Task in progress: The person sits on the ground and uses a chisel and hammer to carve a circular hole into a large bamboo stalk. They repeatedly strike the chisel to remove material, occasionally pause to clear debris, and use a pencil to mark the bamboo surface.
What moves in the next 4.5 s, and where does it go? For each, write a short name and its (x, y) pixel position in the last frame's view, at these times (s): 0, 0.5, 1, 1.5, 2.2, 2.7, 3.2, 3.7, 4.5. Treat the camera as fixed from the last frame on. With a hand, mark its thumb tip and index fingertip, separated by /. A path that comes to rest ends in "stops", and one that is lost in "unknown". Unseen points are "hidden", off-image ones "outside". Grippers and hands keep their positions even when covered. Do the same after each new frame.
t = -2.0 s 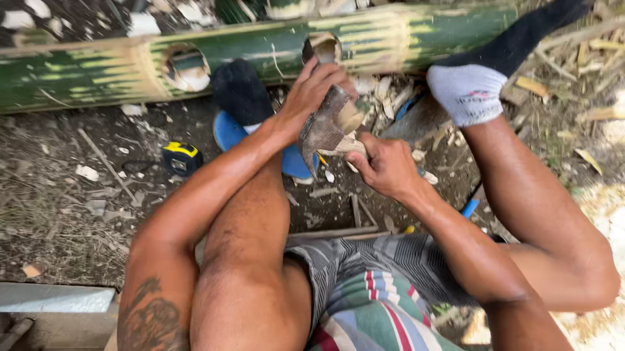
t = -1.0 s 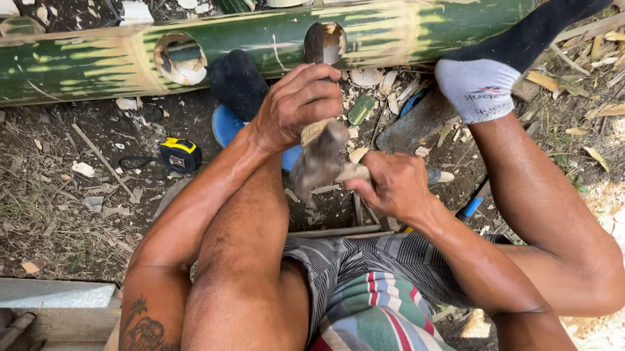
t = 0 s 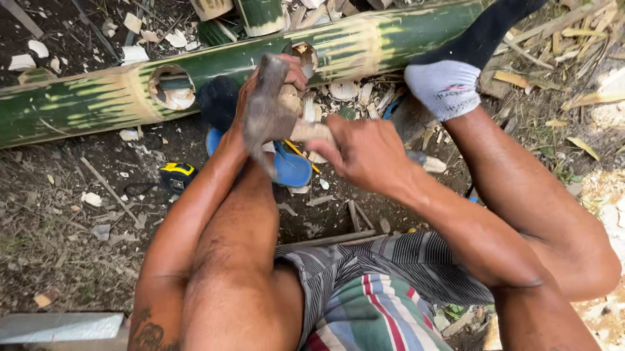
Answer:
claw hammer: (298, 127) (306, 146) (361, 206) (373, 182) (375, 203) (374, 163) (393, 232) (342, 130) (357, 180)
wooden-handled chisel: (289, 86) (286, 78) (292, 96) (299, 94) (321, 106) (325, 103) (325, 97) (313, 91) (309, 115)
left hand: (304, 107)/(297, 76) (307, 111)/(298, 96) (313, 110)/(292, 85) (327, 106)/(331, 88) (340, 124)/(356, 129) (346, 121)/(357, 118) (333, 124)/(353, 100) (325, 109)/(336, 84) (308, 127)/(327, 129)
right hand: (302, 164)/(333, 151) (320, 161)/(340, 158) (359, 220)/(362, 203) (369, 197)/(374, 186) (364, 204)/(376, 198) (373, 172)/(377, 182) (364, 180)/(365, 185) (351, 148)/(362, 153) (351, 190)/(368, 188)

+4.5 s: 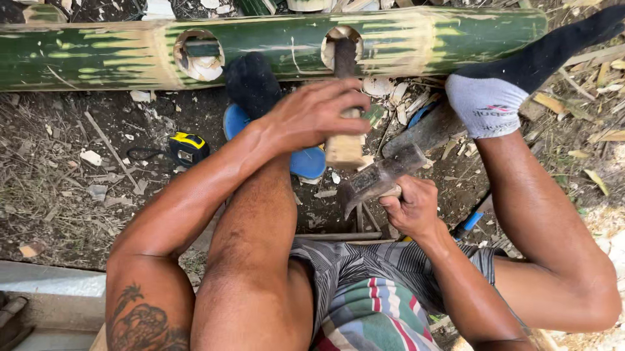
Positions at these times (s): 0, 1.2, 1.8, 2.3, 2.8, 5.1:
claw hammer: (389, 185) (378, 149) (398, 185) (369, 142) (384, 140) outside
wooden-handled chisel: (345, 109) (342, 72) (338, 72) (278, 15) (224, 101) hidden
left hand: (341, 122)/(361, 126) (346, 84)/(352, 64) (352, 85)/(363, 62) outside (227, 112)/(222, 84) unknown
right hand: (375, 193)/(391, 192) (362, 130)/(377, 130) (384, 179)/(384, 171) (369, 149)/(377, 156) outside (487, 48)/(499, 30)

